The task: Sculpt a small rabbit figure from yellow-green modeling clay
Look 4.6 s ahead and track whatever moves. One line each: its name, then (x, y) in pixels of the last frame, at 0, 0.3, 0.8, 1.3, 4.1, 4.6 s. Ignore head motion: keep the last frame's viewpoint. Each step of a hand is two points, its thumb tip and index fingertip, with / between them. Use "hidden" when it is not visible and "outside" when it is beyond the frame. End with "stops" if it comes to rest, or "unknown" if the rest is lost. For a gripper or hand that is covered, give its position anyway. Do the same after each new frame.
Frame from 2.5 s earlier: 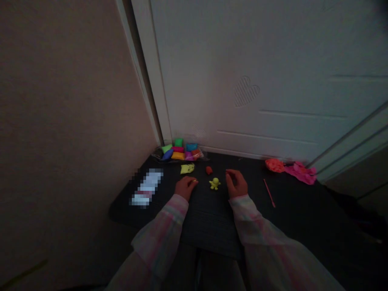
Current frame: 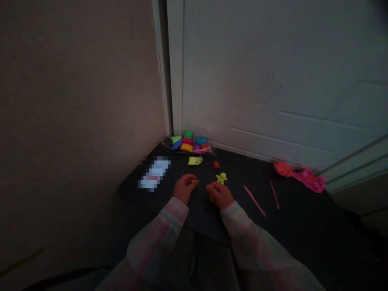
tiny yellow-green clay piece: hidden hidden (207, 190) (208, 190) hidden (212, 201)
left hand: (199, 181)/(197, 178) (199, 176)/(201, 175) (199, 173)/(200, 173) (197, 172)/(199, 172) (205, 191)/(209, 192) (208, 194)/(208, 192)
right hand: (205, 185)/(207, 191) (203, 187)/(200, 186) (200, 191)/(208, 191) (200, 191)/(208, 194) (211, 197)/(208, 189) (215, 201)/(213, 198)

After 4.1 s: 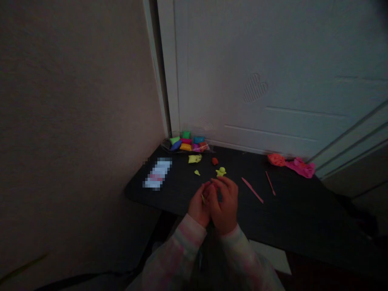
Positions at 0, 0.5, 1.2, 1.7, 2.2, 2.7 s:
tiny yellow-green clay piece: hidden (213, 192) (217, 199) (216, 198) (215, 196) (216, 192)
left hand: (206, 186)/(210, 186) (209, 187)/(209, 185) (217, 204)/(216, 200) (214, 208)/(220, 205) (214, 200)/(217, 200) (218, 194)/(217, 190)
right hand: (212, 189)/(209, 182) (216, 192)/(214, 190) (216, 203)/(216, 202) (215, 202)/(212, 206) (217, 199)/(216, 199) (218, 195)/(219, 190)

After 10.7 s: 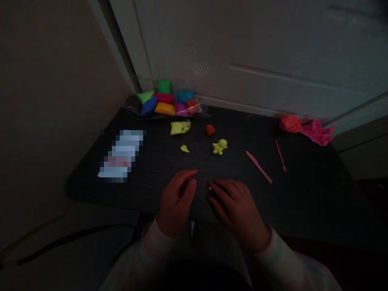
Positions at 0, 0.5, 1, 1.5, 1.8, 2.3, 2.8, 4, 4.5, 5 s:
pink plastic sculpting knife: (259, 167) (259, 167) (259, 167) (259, 167) (256, 164) (260, 165) (230, 190) (221, 195) stops
left hand: (192, 179)/(196, 172) (190, 183)/(198, 175) (196, 185)/(202, 179) (210, 191)/(209, 189) (211, 195)/(210, 187) (206, 193)/(212, 185) (204, 187)/(207, 183) (204, 187)/(206, 183) (200, 189)/(210, 183) (201, 188)/(211, 186)
right hand: (211, 196)/(208, 186) (209, 208)/(208, 187) (208, 208)/(207, 186) (224, 195)/(220, 175) (254, 171)/(254, 168) (260, 170)/(260, 169) (232, 197)/(227, 190) (225, 202)/(223, 201) (223, 201)/(222, 202) (221, 201)/(221, 203)

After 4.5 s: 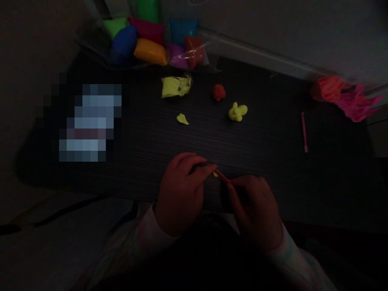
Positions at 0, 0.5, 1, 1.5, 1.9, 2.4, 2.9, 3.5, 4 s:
pink plastic sculpting knife: (227, 182) (226, 182) (226, 181) (226, 181) (235, 176) (233, 174) (227, 183) (228, 186) (258, 163)
tiny yellow-green clay piece: (215, 174) (216, 174) (217, 173) (216, 174) (225, 172) (223, 168) (220, 174) (219, 176) (221, 158)
left hand: (201, 174)/(216, 166) (203, 173)/(216, 169) (204, 174)/(216, 169) (204, 176)/(215, 169) (209, 173)/(210, 166) (214, 176)/(212, 176) (211, 171)/(219, 165) (219, 174)/(222, 175) (221, 160)/(220, 159)
right hand: (230, 188)/(228, 189) (227, 188)/(226, 190) (228, 187)/(225, 190) (227, 187)/(222, 184) (237, 186)/(234, 182) (235, 183)/(231, 178) (233, 188)/(228, 181) (232, 192)/(227, 184) (262, 171)/(256, 166)

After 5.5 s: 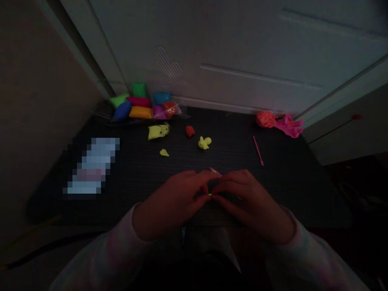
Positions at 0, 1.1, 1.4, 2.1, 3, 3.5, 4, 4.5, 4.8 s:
yellow-green clay rabbit figure: (204, 143) (211, 149) (218, 181) (212, 195) (198, 194) (199, 184) (203, 203) (203, 211) (204, 210)
tiny yellow-green clay piece: (210, 195) (238, 154) (238, 166) (222, 188) hidden hidden hidden hidden hidden
left hand: (208, 197)/(223, 178) (216, 152)/(209, 135) (232, 189)/(227, 172) (224, 208)/(220, 188) (200, 200)/(189, 180) (195, 189)/(195, 175) (188, 203)/(191, 183) (187, 208)/(196, 194) (185, 210)/(193, 184)
right hand: (215, 198)/(211, 198) (240, 156)/(239, 155) (247, 170)/(240, 170) (230, 193)/(229, 192) (216, 218)/(213, 182) (203, 186)/(200, 173) (201, 204)/(197, 189) (200, 213)/(196, 199) (201, 214)/(197, 198)

